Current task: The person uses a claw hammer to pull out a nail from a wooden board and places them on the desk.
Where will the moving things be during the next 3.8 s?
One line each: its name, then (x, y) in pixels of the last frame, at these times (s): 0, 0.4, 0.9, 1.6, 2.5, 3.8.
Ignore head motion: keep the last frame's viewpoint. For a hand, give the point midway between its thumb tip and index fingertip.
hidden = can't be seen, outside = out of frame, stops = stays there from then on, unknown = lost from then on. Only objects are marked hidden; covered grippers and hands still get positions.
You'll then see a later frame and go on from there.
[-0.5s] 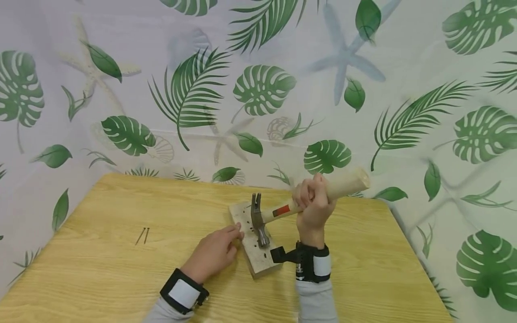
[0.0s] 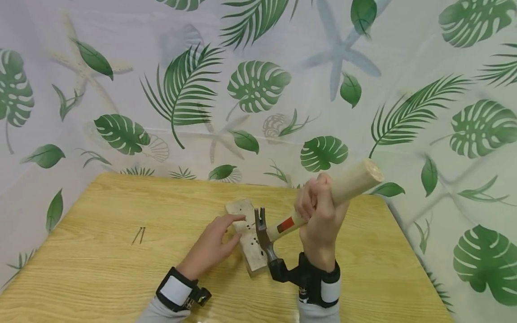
claw hammer with wooden handle: (305, 214) (301, 222) (295, 226) (300, 224) (301, 223) (343, 234)
small metal nail: (250, 228) (248, 236) (240, 216) (166, 220) (151, 231) hidden
left hand: (253, 221) (259, 228) (251, 214) (182, 218) (164, 232) (175, 212)
right hand: (319, 189) (312, 195) (303, 199) (304, 196) (304, 195) (341, 194)

